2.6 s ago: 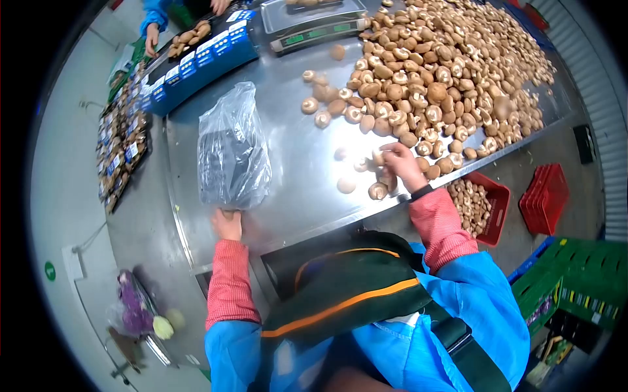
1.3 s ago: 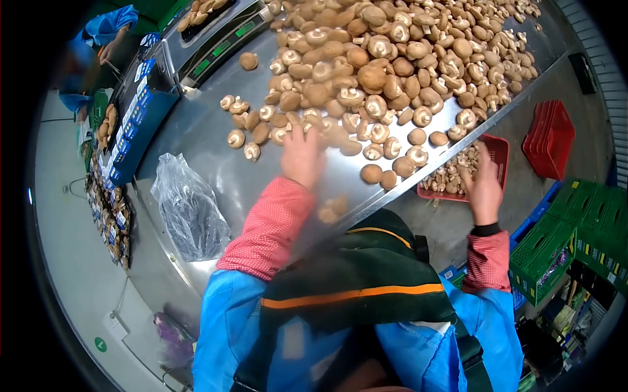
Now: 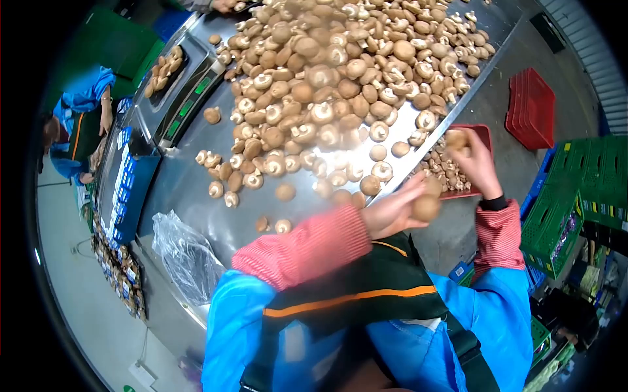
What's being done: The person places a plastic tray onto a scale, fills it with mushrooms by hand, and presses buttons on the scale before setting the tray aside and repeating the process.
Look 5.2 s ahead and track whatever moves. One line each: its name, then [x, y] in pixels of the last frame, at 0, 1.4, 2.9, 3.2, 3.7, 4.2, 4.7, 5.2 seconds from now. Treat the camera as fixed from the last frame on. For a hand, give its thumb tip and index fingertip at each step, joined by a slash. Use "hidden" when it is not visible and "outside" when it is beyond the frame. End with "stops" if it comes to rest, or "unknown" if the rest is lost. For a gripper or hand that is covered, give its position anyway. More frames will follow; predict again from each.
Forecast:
left hand: [421, 184]/[427, 176] [290, 221]/[274, 200] [296, 158]/[256, 139] [325, 185]/[308, 156] [262, 231]/[237, 221] [293, 210]/[284, 198] [257, 160]/[251, 152] [333, 190]/[330, 178]
right hand: [447, 149]/[456, 128] [314, 92]/[314, 61] [460, 141]/[467, 136] [430, 117]/[439, 103] [265, 54]/[254, 47] [379, 110]/[384, 99] [426, 150]/[427, 139] [353, 188]/[351, 174]

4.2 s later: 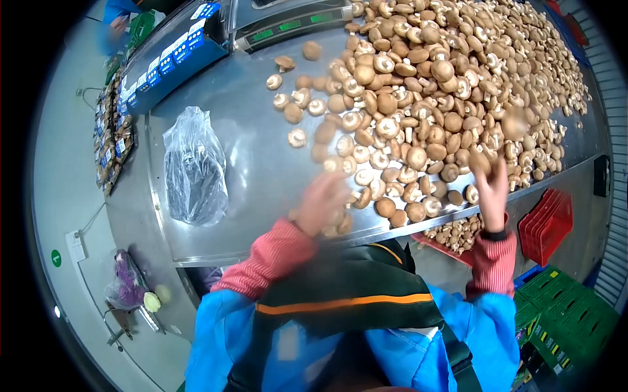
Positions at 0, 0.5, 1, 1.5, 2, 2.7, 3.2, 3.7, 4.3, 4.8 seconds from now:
clear plastic bag: [195, 169] [195, 169] [195, 169] [190, 163] [209, 215] [210, 222] [191, 200] [148, 237] [139, 282] [138, 281]
stack of black plastic trays: [196, 182] [196, 182] [196, 182] [187, 187] [196, 209] [200, 215] [188, 207] [198, 213] [197, 221] [265, 182]
left hand: [347, 194]/[344, 177] [335, 123]/[334, 111] [402, 203]/[404, 191] [203, 171]/[196, 169] [183, 232]/[179, 229] [164, 203]/[176, 197] [159, 203]/[165, 196] [128, 262]/[128, 255] [150, 300]/[147, 314] [162, 218]/[156, 207]
right hand: [475, 165]/[483, 159] [476, 215]/[482, 207] [415, 210]/[417, 196] [452, 205]/[460, 192] [244, 197]/[257, 183] [208, 189]/[214, 186] [169, 177]/[174, 174] [184, 198]/[189, 182] [200, 212]/[212, 200] [285, 195]/[303, 189]

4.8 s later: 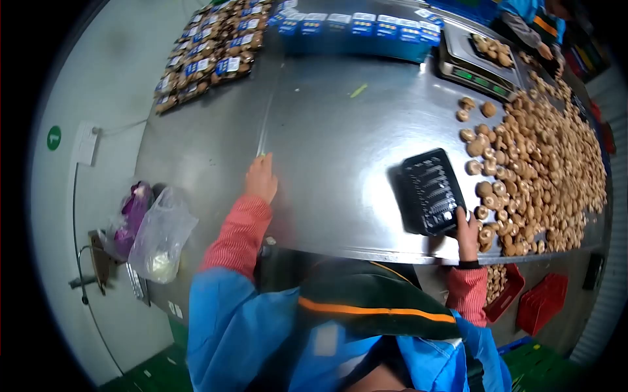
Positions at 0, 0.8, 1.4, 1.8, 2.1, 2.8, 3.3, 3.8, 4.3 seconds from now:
digital scale with blue keypad: hidden hidden hidden hidden hidden hidden hidden [438, 286] [461, 335]
left hand: [269, 173]/[268, 156] [358, 94]/[361, 87] [342, 138]/[335, 142] [384, 248]/[389, 240] [432, 296]/[433, 293] [403, 212]/[399, 217] [396, 215]/[395, 220] [401, 264]/[400, 267] [448, 321]/[447, 318]
right hand: [460, 208]/[460, 209] [475, 225]/[480, 221] [480, 255]/[481, 256] [461, 270]/[456, 273] [444, 283]/[440, 285] [472, 234]/[472, 232] [469, 235]/[467, 235] [448, 320]/[445, 318] [454, 383]/[456, 374]

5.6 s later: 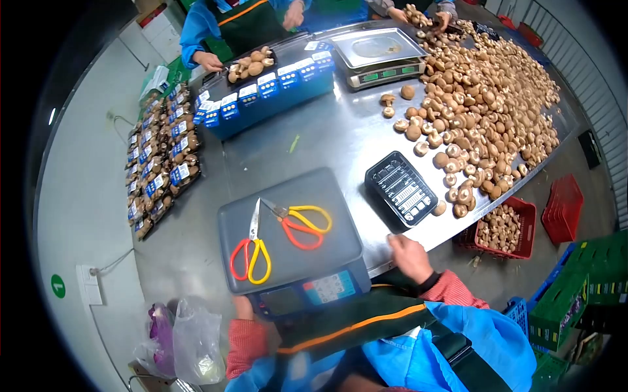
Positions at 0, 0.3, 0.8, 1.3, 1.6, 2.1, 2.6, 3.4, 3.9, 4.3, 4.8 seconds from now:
stack of black plastic trays: [400, 190] [396, 178] [345, 108] stops
digital scale with blue keypad: [292, 245] [298, 233] [336, 204] [360, 186] stops
red and yellow scissors: [251, 250] [251, 250] [251, 250] [251, 250] [312, 199] [340, 180] [354, 176] [444, 290] [440, 272] [439, 251] [415, 214]
red and yellow scissors: [299, 222] [299, 222] [299, 222] [353, 177] [355, 179] [367, 180] [355, 177] [447, 289] [435, 271] [431, 252] [405, 215]
left hand: [234, 278]/[239, 271] [240, 258]/[243, 254] [281, 238]/[278, 235] [285, 224]/[278, 218] [332, 195]/[322, 187] [345, 200]/[333, 191] [365, 256]/[363, 246] [389, 251]/[384, 228] [456, 261]/[470, 241] [458, 229]/[467, 205] [445, 231]/[454, 207]
right hand: [389, 240]/[392, 242] [415, 198]/[404, 213] [389, 110]/[392, 108] [375, 176]/[380, 155] [388, 169]/[393, 163] [392, 196]/[400, 189] [371, 194]/[380, 189] [453, 300]/[451, 300] [465, 280]/[463, 284] [483, 251]/[484, 255] [470, 219]/[470, 219]

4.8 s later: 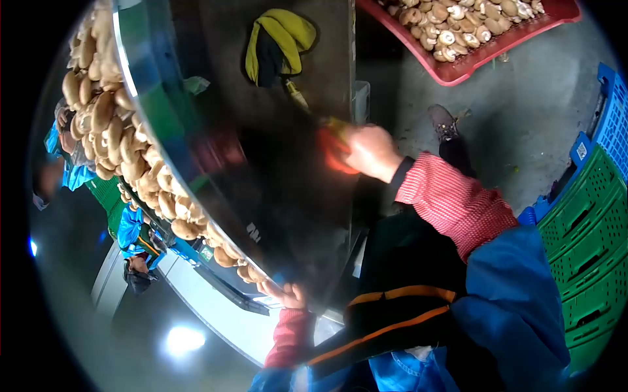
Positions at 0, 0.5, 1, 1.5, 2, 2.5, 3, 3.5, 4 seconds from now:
black plastic tray: hidden hidden hidden hidden hidden hidden hidden [197, 233] [187, 275]
digital scale with blue keypad: [248, 281] [248, 281] [248, 281] [248, 281] [248, 281] [259, 254] [264, 255] [263, 257] [244, 281]
left hand: [293, 283]/[263, 276] [296, 290]/[283, 278] [300, 284]/[267, 277] [299, 290]/[258, 287] [305, 335]/[277, 333] [278, 306]/[279, 295] [283, 305]/[285, 293] [278, 307]/[279, 298] [228, 296]/[223, 295]
right hand: [343, 153]/[350, 142] [292, 132]/[301, 125] [304, 119]/[309, 111] [357, 261]/[361, 255] [273, 309]/[242, 305] [222, 285]/[208, 279] [192, 274]/[190, 269] [198, 255]/[196, 251] [191, 300]/[188, 304]

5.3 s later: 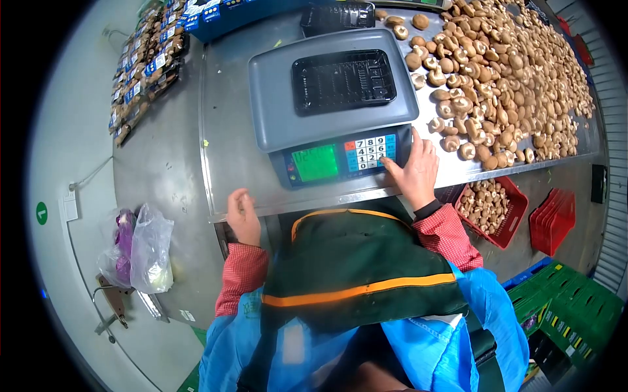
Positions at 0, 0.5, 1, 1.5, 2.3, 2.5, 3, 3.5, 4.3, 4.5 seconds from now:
black plastic tray: [343, 81] [343, 81] [343, 81] [346, 78] [492, 216] [490, 226] [486, 188] [461, 145] [461, 130] [460, 123]
handful of brown mushrooms: hidden hidden hidden hidden hidden hidden hidden [452, 121] [494, 131] [474, 123]
left hand: [244, 196]/[244, 192] [262, 197]/[262, 193] [270, 188]/[269, 186] [345, 108]/[357, 88] [486, 165]/[505, 171] [493, 169]/[507, 180] [480, 130]/[486, 124] [437, 118]/[444, 77] [495, 138]/[503, 104] [467, 114]/[467, 95]
right hand: [387, 158]/[416, 128] [382, 194]/[387, 165] [380, 190]/[387, 163] [405, 185]/[412, 171] [506, 222]/[506, 216] [502, 233]/[507, 230] [506, 198]/[521, 189] [483, 148]/[496, 140] [497, 135]/[491, 129] [502, 131]/[491, 123]

